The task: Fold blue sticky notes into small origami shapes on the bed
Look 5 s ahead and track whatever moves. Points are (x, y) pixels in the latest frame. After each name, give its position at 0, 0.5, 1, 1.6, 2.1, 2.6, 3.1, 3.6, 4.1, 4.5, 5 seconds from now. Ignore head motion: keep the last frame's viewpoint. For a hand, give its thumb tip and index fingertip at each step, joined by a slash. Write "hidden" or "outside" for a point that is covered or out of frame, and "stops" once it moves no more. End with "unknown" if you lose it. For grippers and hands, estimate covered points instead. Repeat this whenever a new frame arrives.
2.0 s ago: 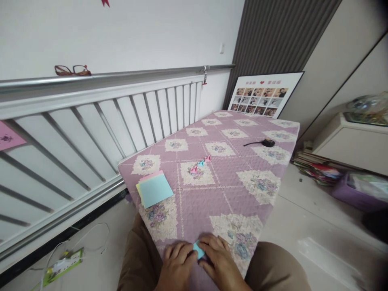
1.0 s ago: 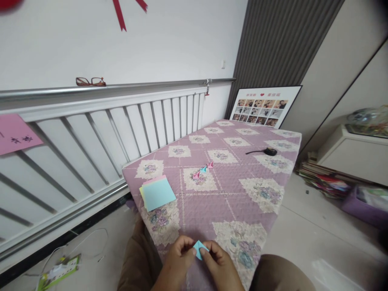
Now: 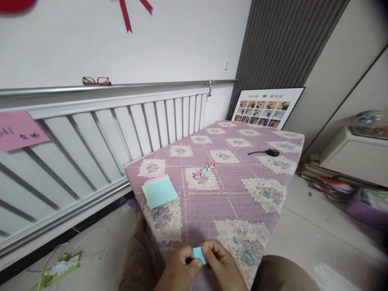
small blue origami boat: (199, 255) (197, 254) (198, 255) (196, 262) (196, 262) (197, 262) (197, 263) (197, 263) (198, 264) (196, 261) (196, 260)
left hand: (197, 261)/(198, 266) (195, 256)/(194, 261) (198, 264)/(200, 256) (189, 257)/(195, 258) (189, 258)/(193, 256) (190, 256)/(193, 255) (191, 256)/(194, 258) (194, 257)/(194, 258) (195, 259)/(193, 265) (192, 263)/(193, 266) (193, 266)/(196, 265)
right hand: (202, 245)/(204, 256) (201, 248)/(202, 248) (203, 255)/(204, 257) (204, 258)/(198, 256) (203, 258)/(197, 257) (204, 257)/(197, 256) (201, 257)/(198, 259) (200, 256)/(199, 260) (202, 257)/(201, 266) (201, 264)/(201, 271) (202, 262)/(200, 269)

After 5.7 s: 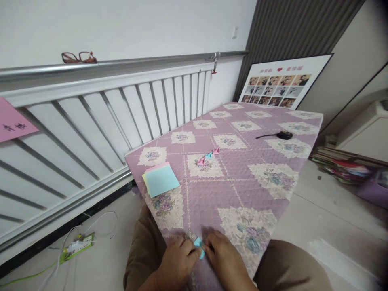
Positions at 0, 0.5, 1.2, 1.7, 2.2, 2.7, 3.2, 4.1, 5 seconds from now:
left hand: (196, 253)/(198, 251) (197, 252)/(199, 251) (197, 258)/(201, 250) (194, 247)/(196, 243) (191, 253)/(197, 247) (196, 245)/(197, 248) (199, 254)/(199, 256) (193, 254)/(195, 258) (193, 249)/(192, 254)
right hand: (209, 245)/(208, 250) (208, 244)/(207, 250) (207, 243)/(207, 246) (207, 245)/(204, 247) (209, 253)/(205, 252) (207, 245)/(204, 250) (204, 253)/(205, 257) (205, 252)/(208, 255) (206, 245)/(206, 250)

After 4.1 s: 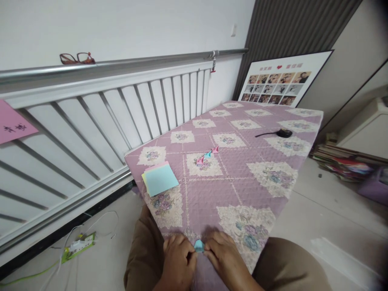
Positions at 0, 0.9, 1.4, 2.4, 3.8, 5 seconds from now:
small blue origami boat: (199, 246) (198, 246) (198, 247) (199, 245) (200, 252) (204, 238)
left hand: (192, 252)/(194, 256) (192, 247)/(191, 252) (192, 247)/(189, 248) (194, 248)/(191, 246) (193, 251)/(196, 255) (191, 239)/(195, 240)
right hand: (204, 250)/(206, 253) (204, 243)/(205, 248) (204, 242)/(206, 246) (206, 245)/(207, 244) (206, 253)/(205, 254) (214, 239)/(215, 246)

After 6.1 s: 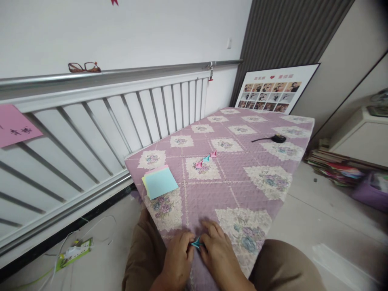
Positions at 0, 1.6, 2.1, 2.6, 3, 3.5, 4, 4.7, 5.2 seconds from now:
small blue origami boat: (196, 243) hidden (200, 179) (192, 173) stops
right hand: (206, 245)/(198, 242) (224, 210)/(222, 211) (227, 199)/(224, 201) stops

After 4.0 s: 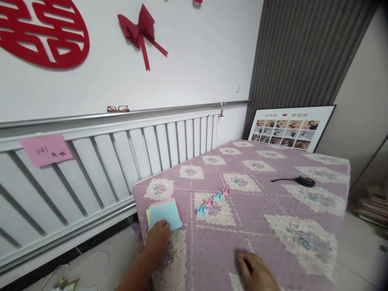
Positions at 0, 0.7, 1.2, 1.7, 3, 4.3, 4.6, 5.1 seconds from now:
blue square paper sheet: (165, 216) (164, 214) (166, 215) (199, 273) (208, 288) (205, 284) stops
left hand: (166, 231)/(170, 229) (167, 224)/(163, 221) (165, 226)/(166, 226) outside (182, 290)/(180, 267) outside/(209, 286) stops
right hand: (239, 258)/(237, 258) (240, 258)/(237, 259) (240, 258)/(237, 259) (235, 280)/(226, 267) outside/(224, 277) (222, 281)/(224, 269) stops

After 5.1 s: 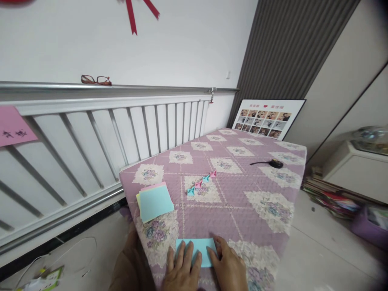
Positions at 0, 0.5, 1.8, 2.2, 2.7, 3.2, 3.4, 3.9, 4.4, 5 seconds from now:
blue square paper sheet: (196, 252) (196, 252) (197, 253) (198, 252) (199, 253) (198, 256) (191, 262) (197, 287) (196, 279) (200, 274)
left hand: (202, 282)/(201, 253) (208, 290)/(205, 258) (168, 282)/(183, 268) (171, 282)/(184, 268) (170, 273)/(178, 262) (182, 266)/(184, 269) outside/(188, 287) outside (183, 288)/(185, 290) outside/(199, 270)
right hand: (212, 247)/(213, 236) (214, 247)/(214, 236) (215, 260)/(219, 265) (204, 266)/(200, 264) (197, 271)/(191, 267) (197, 272)/(192, 272) (200, 278)/(193, 278) unknown

